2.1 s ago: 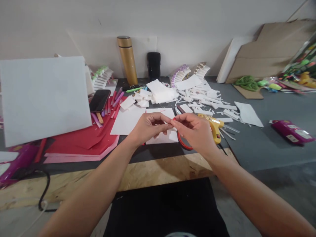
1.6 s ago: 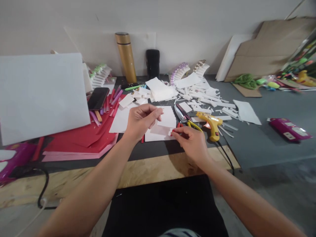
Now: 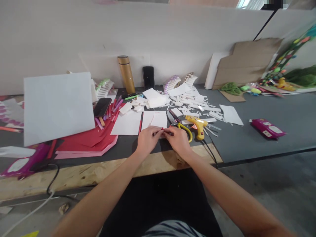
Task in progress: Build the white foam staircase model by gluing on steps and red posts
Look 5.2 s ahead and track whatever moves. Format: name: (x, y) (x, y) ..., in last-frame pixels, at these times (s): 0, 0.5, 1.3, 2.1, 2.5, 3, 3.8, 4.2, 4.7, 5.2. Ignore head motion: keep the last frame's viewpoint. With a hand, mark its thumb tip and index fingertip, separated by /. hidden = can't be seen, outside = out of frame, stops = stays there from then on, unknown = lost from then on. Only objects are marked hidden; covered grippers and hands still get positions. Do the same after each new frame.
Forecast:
scissors with red and yellow handles: (177, 124) (177, 124) (177, 124) (174, 126) (179, 127) (179, 130) (175, 130) stops
small red paper piece: (162, 130) (163, 129) (163, 129) (156, 106) (154, 113) (157, 115) stops
left hand: (162, 130)/(164, 132) (161, 131)/(164, 132) (162, 131)/(164, 133) (157, 110)/(158, 111) (153, 114)/(154, 116) (156, 117)/(156, 117) (160, 120)/(159, 121) stops
right hand: (165, 133)/(162, 132) (165, 133)/(162, 133) (166, 133)/(162, 134) (177, 135)/(180, 130) (182, 136)/(181, 124) (169, 141)/(175, 121) (165, 142)/(170, 123) (165, 141)/(171, 123) (164, 140)/(170, 124) (165, 137)/(168, 124)

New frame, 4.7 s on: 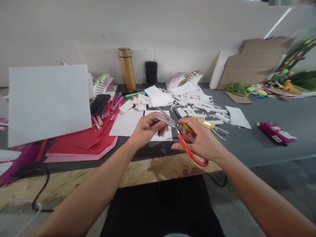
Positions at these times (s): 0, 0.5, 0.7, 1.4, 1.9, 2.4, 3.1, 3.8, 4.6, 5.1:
scissors with red and yellow handles: (182, 134) (182, 135) (182, 135) (190, 137) (182, 133) (181, 134) stops
small red paper piece: (167, 119) (165, 118) (164, 118) (165, 118) (160, 115) (159, 116) (168, 131) stops
left hand: (167, 123)/(166, 123) (166, 123)/(166, 123) (166, 122)/(165, 124) (167, 120)/(165, 123) (162, 116)/(160, 117) (162, 116)/(160, 116) (171, 134)/(170, 134) (169, 133)/(169, 133) stops
right hand: (172, 145)/(177, 126) (172, 142)/(174, 127) (172, 142)/(173, 127) (182, 136)/(192, 139) (183, 134)/(187, 133) (181, 133)/(188, 133) (178, 130)/(178, 134) (173, 133)/(170, 135) stops

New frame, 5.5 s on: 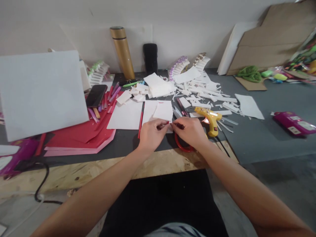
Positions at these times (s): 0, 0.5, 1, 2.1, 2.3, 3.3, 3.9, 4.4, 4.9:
scissors with red and yellow handles: (180, 124) (180, 124) (180, 124) (180, 124) (180, 124) (180, 124) (180, 124) (180, 124) (185, 128)
small red paper piece: (170, 122) (170, 123) (168, 124) (168, 123) (168, 123) (169, 123) (167, 125) (172, 126) (148, 91)
left hand: (167, 125)/(168, 125) (167, 126)/(168, 125) (167, 128)/(168, 127) (165, 125)/(167, 126) (165, 126)/(167, 126) (165, 126)/(167, 127) (166, 129)/(167, 130) (175, 131)/(173, 132) (153, 99)/(151, 100)
right hand: (173, 125)/(173, 127) (173, 125)/(172, 126) (172, 124)/(172, 126) (171, 123)/(173, 127) (171, 122)/(173, 127) (172, 123)/(172, 126) (171, 125)/(171, 128) (182, 128)/(189, 127) (189, 137)/(192, 128)

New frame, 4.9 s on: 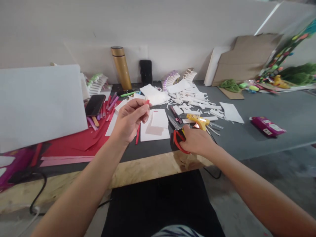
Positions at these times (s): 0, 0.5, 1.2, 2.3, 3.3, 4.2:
scissors with red and yellow handles: (179, 132) (188, 117) (171, 119) (173, 123) (173, 126) (175, 127)
small red paper piece: (148, 102) (154, 110) (156, 116) stops
left hand: (152, 108)/(150, 109) (155, 113)/(153, 114) (156, 117)/(155, 117) (158, 118)/(157, 118) stops
right hand: (183, 140)/(185, 132) (186, 134)/(186, 117) (166, 140)/(168, 120) (166, 140)/(168, 121) (166, 139)/(169, 124) (169, 132)/(172, 123)

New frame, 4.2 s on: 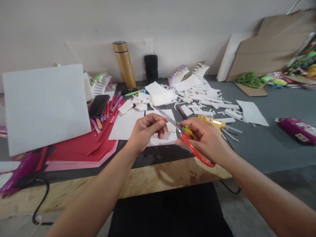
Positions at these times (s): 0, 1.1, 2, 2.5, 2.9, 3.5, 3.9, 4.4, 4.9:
scissors with red and yellow handles: (186, 134) (190, 141) stops
yellow hot glue gun: (214, 124) (213, 125) (204, 103) (188, 112) stops
small red paper piece: (163, 120) (154, 117) stops
left hand: (165, 122)/(163, 125) (153, 114)/(157, 115) (158, 118)/(157, 117) (155, 117)/(155, 117) (156, 118)/(156, 118) stops
right hand: (177, 140)/(181, 128) (207, 130)/(220, 137) (198, 112)/(194, 116) (185, 116)/(181, 125) (184, 117)/(181, 126) stops

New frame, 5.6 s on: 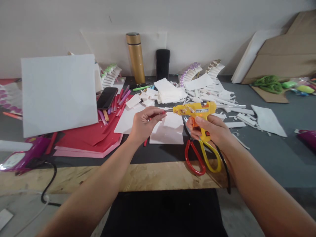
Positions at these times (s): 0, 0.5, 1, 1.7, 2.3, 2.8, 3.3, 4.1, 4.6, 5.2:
yellow hot glue gun: (199, 113) (199, 112) (199, 113) (198, 112) (240, 112) (234, 132) stops
small red paper piece: (164, 113) (164, 112) (164, 112) (162, 113) (163, 113) (165, 113) (171, 117) (175, 123) (176, 126) (171, 132)
left hand: (166, 116)/(166, 115) (165, 115)/(166, 114) (166, 115)/(167, 114) (166, 117)/(161, 115) (166, 116)/(162, 115) (168, 118)/(164, 116) (171, 120)/(172, 119) (176, 126)/(175, 125) (180, 129)/(176, 129) (174, 135)/(171, 133)
right hand: (195, 119)/(191, 126) (195, 118)/(192, 126) (195, 119)/(191, 126) (197, 117)/(192, 125) (249, 102)/(232, 116) (235, 128)/(229, 135) (232, 129)/(241, 138) (180, 125)/(178, 126) (187, 118)/(190, 123) (180, 127)/(187, 126)

